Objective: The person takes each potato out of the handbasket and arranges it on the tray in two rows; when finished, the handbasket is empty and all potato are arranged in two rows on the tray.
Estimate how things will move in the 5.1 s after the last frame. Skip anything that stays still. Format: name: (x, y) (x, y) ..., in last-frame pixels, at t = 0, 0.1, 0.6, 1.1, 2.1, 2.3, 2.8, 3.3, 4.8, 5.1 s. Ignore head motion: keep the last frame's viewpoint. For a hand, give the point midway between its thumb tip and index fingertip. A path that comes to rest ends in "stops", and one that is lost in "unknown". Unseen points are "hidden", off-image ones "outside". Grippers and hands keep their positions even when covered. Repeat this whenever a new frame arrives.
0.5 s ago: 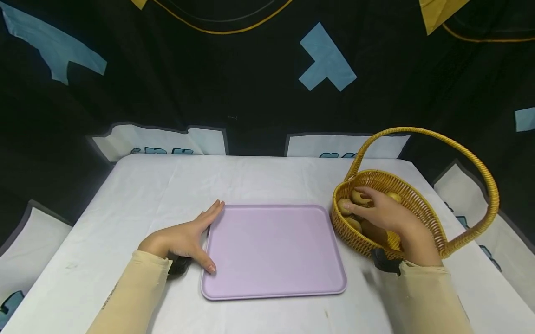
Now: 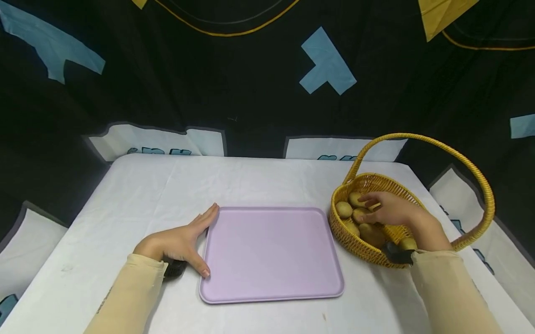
round yellow potato: (360, 215) (360, 215) (359, 217) (361, 214) (317, 208) (296, 213) (258, 223) (239, 227) (231, 227) (231, 227)
right hand: (349, 209) (349, 211) (347, 216) (348, 216) (302, 210) (283, 215) (244, 227) (227, 230) (245, 214) (267, 213)

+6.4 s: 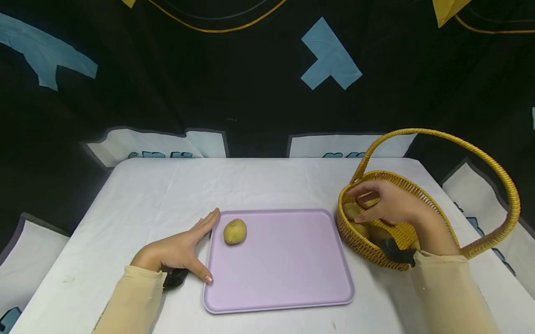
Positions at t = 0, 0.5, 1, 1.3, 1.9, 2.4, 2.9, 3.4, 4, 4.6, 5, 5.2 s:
small round potato: (351, 211) (351, 211) (351, 212) (352, 212) (353, 197) (317, 206) (298, 218) (274, 227) (261, 231) stops
right hand: (343, 207) (343, 211) (341, 213) (341, 212) (341, 197) (307, 209) (288, 220) (264, 229) (252, 233) (256, 230) (266, 222) (271, 217)

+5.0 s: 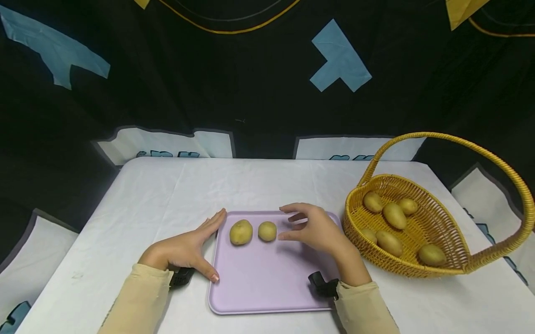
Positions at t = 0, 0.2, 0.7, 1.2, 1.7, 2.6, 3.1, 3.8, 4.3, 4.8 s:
oblong potato: (389, 242) (389, 242) (389, 242) (389, 242) (389, 242) (389, 242) (386, 237) (384, 222) (374, 215) (366, 209)
right hand: (272, 223) (278, 218) (296, 209) (318, 203) (349, 204) (367, 230) (370, 233) (368, 220) (360, 212) (351, 205)

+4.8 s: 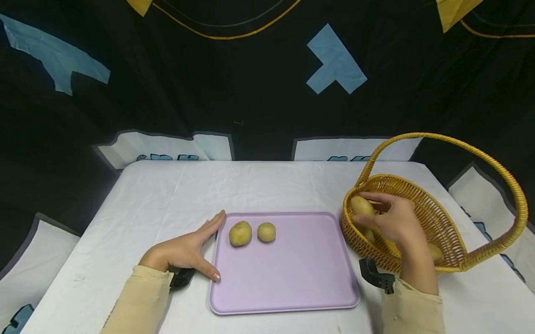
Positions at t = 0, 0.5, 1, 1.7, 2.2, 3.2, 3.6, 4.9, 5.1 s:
oblong potato: (363, 208) (345, 207) (326, 211) (300, 223) (290, 229) stops
right hand: (348, 205) (332, 205) (312, 211) (287, 222) (281, 229) (285, 221) (308, 210) (349, 215) (352, 220)

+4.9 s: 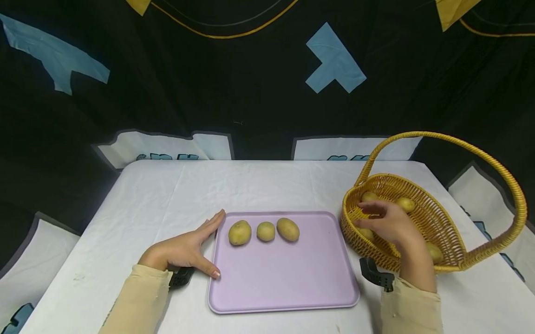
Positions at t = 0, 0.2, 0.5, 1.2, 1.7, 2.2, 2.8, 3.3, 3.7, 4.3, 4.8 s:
yellow-brown potato: (366, 233) (366, 233) (366, 233) (367, 219) (359, 200) (347, 199) (322, 209) (310, 223) (310, 228) (309, 226) (308, 223)
right hand: (348, 214) (351, 220) (352, 226) (356, 218) (348, 199) (337, 198) (312, 211) (299, 226) stops

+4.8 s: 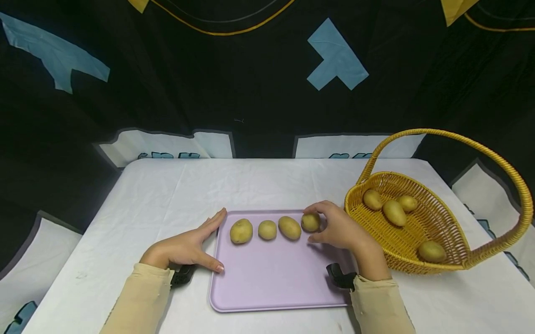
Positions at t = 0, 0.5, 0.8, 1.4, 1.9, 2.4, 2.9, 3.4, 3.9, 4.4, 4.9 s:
oval yellow potato: (373, 199) (373, 199) (373, 199) (373, 199) (373, 199) (373, 199) (372, 199) (366, 204) (372, 195) (373, 180) (358, 187)
right hand: (300, 226) (300, 223) (302, 218) (323, 205) (344, 193) (354, 199) (359, 203) (355, 207) (359, 197) (361, 180) (349, 188)

